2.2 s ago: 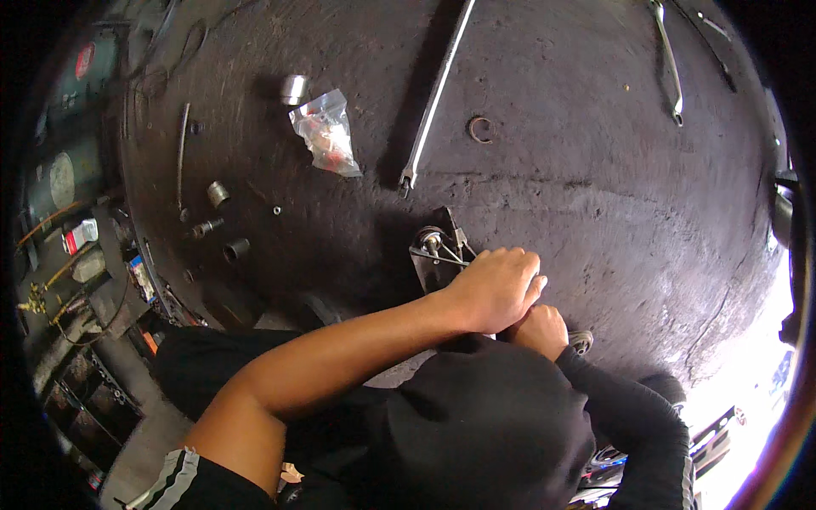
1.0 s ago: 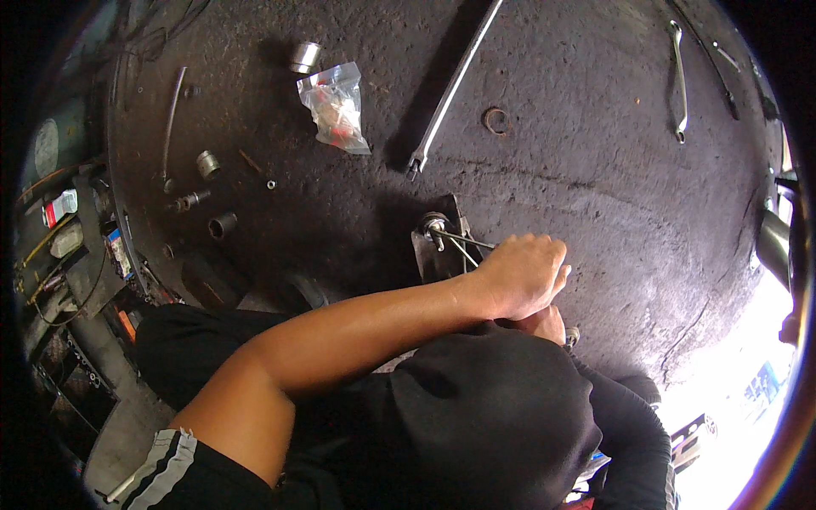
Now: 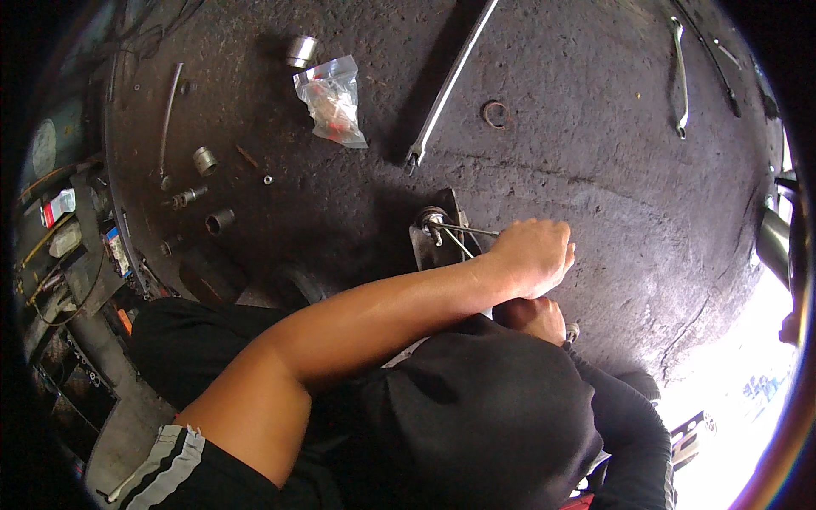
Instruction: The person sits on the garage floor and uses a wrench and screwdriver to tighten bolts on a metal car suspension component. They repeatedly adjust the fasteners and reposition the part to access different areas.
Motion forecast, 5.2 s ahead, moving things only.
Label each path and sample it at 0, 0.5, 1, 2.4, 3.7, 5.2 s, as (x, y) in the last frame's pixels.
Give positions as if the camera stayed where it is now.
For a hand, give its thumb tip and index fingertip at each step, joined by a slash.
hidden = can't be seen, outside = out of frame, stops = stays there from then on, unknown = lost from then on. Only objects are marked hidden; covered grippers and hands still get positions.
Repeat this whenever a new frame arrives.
black-handled screwdriver: (496, 235) (493, 230) (473, 228) (481, 233) (458, 248) (410, 202)
left hand: (570, 250)/(552, 245) (565, 239)/(547, 234) (544, 236)/(526, 236) (558, 244)/(544, 241) (527, 299)/(515, 292) (432, 151)/(424, 190)
right hand: (499, 315)/(501, 309) (496, 318)/(494, 290) (498, 320)/(495, 291) (499, 322)/(501, 299) (500, 322)/(511, 317) (498, 295)/(489, 264)

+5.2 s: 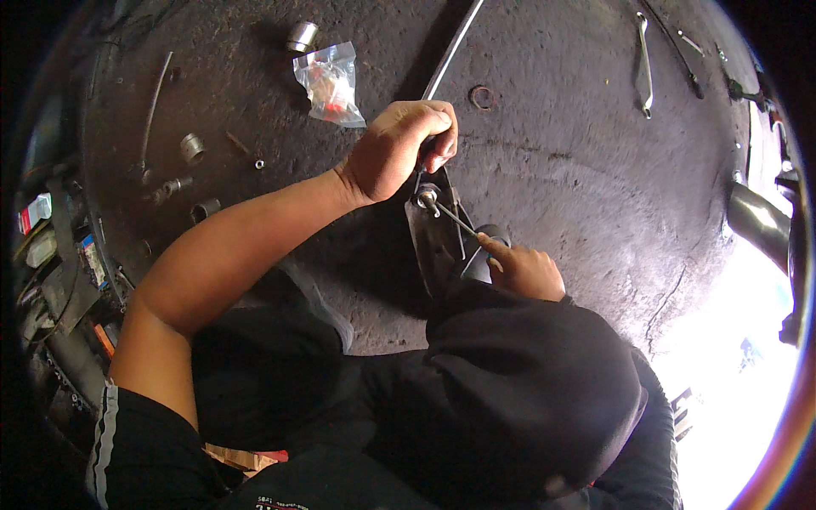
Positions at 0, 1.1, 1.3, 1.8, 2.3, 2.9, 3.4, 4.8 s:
black-handled screwdriver: (423, 159) (400, 188) (401, 180) (433, 180) (439, 180) (441, 185) (439, 232) (439, 240)
left hand: (444, 113)/(436, 150) (412, 190)/(400, 186) (420, 180)/(407, 177) (445, 137)/(438, 160) (463, 169)/(447, 189) (465, 189)/(445, 201) (473, 293)/(462, 284) (459, 310)/(457, 294)

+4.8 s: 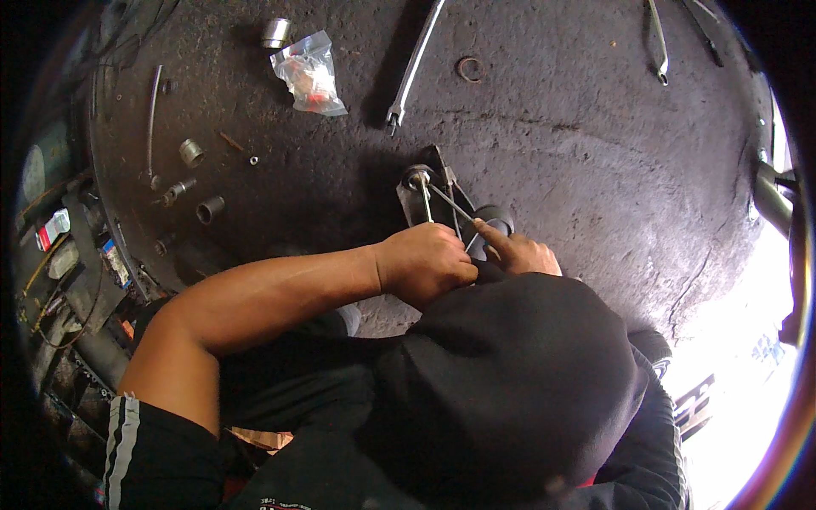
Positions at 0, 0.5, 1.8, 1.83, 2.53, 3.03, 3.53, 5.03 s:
black-handled screwdriver: (431, 224) (430, 222) (455, 204) (455, 203) (471, 200) (474, 194) (347, 79) (686, 79)
blue-handled screwdriver: (477, 223) (474, 223) (502, 166) stops
left hand: (454, 298)/(452, 282) (454, 288)/(456, 275) (511, 243)/(510, 228) (507, 236)/(506, 223) (516, 219)/(505, 208) (527, 226)/(524, 203) (384, 78)/(371, 78) (707, 129)/(679, 94)
right hand: (489, 257)/(479, 222) (487, 256)/(478, 218) (465, 209)/(458, 165) (463, 208)/(457, 164) (526, 206)/(527, 119) (524, 136)/(500, 116) (494, 212)/(491, 196) (614, 402)/(615, 403)

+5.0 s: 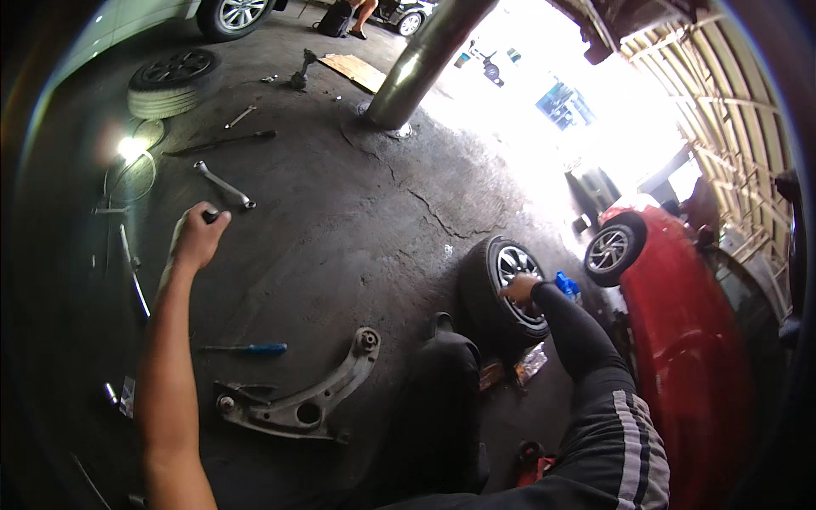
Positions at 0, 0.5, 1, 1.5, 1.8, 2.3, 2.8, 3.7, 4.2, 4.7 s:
black-handled screwdriver: (204, 219) (297, 268) (285, 278) (271, 301) (261, 310) (347, 237) (357, 305) (207, 419) (200, 417) (207, 431)
metal snap ring: (447, 249) (447, 249) (447, 249) (488, 226) (505, 216) (477, 198) (399, 251) hidden hidden (226, 394)
left hand: (228, 215)/(214, 225) (305, 271)/(297, 273) (292, 284)/(285, 283) (279, 306)/(273, 308) (268, 312)/(263, 314) (357, 241)/(349, 245) (389, 251)/(387, 273) (228, 395)/(223, 395) (227, 405)/(220, 398) (227, 406)/(214, 400)
right hand: (503, 300)/(509, 297) (515, 237)/(517, 238) (495, 248)/(497, 247) (493, 251)/(495, 250) (493, 248)/(498, 249) (469, 210)/(467, 214) (417, 246)/(415, 233) (303, 311)/(303, 299) (244, 395)/(241, 376) (239, 399)/(243, 382)

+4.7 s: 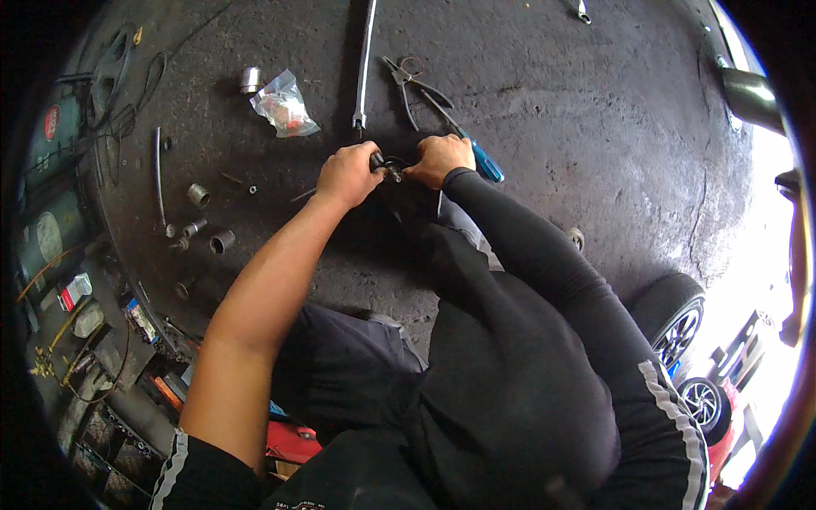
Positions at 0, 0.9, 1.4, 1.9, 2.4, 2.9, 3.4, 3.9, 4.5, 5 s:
black-handled screwdriver: (337, 180) (347, 192) (345, 188) (344, 187) (361, 175) (407, 216) (399, 215) (395, 217) (394, 219) (400, 213)
blue-handled screwdriver: (467, 142) (475, 129) (448, 200) (445, 206) stops
left hand: (383, 173)/(375, 155) (394, 181)/(379, 160) (390, 178)/(378, 159) (387, 176)/(377, 156) (372, 176)/(370, 181) (440, 258)/(429, 246) (416, 264)/(418, 254) (414, 279)/(409, 262) (406, 276)/(409, 264) (424, 268)/(420, 257)
right hand: (403, 175)/(424, 161) (479, 150)/(491, 143) (462, 214)/(453, 200) (452, 218)/(444, 205) (447, 221)/(441, 207) (453, 222)/(447, 205) stops

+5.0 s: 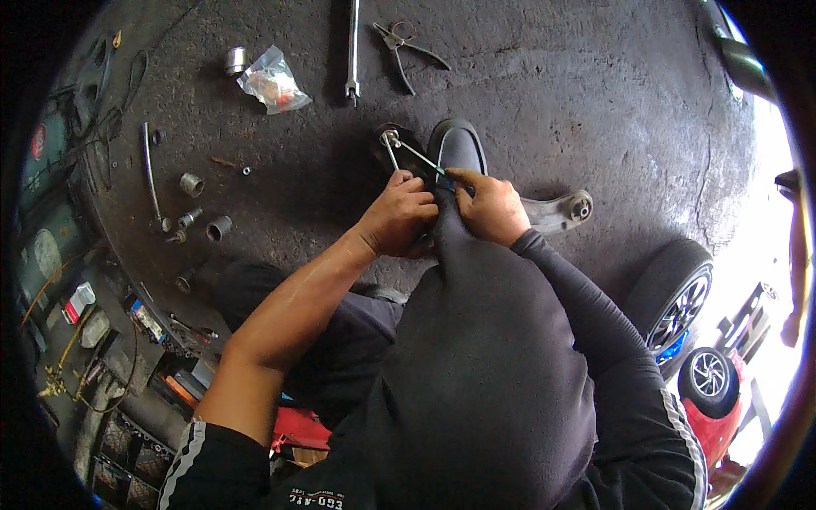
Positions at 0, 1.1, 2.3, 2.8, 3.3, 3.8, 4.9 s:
black-handled screwdriver: (402, 181) (395, 176) (396, 166) (401, 176) (400, 184) (399, 192) (382, 187)
left hand: (430, 237)/(425, 225) (419, 208)/(404, 201) (426, 196)/(406, 189) (430, 213)/(417, 205) (443, 220)/(431, 212) (421, 242)/(424, 230) (390, 227)/(395, 203)

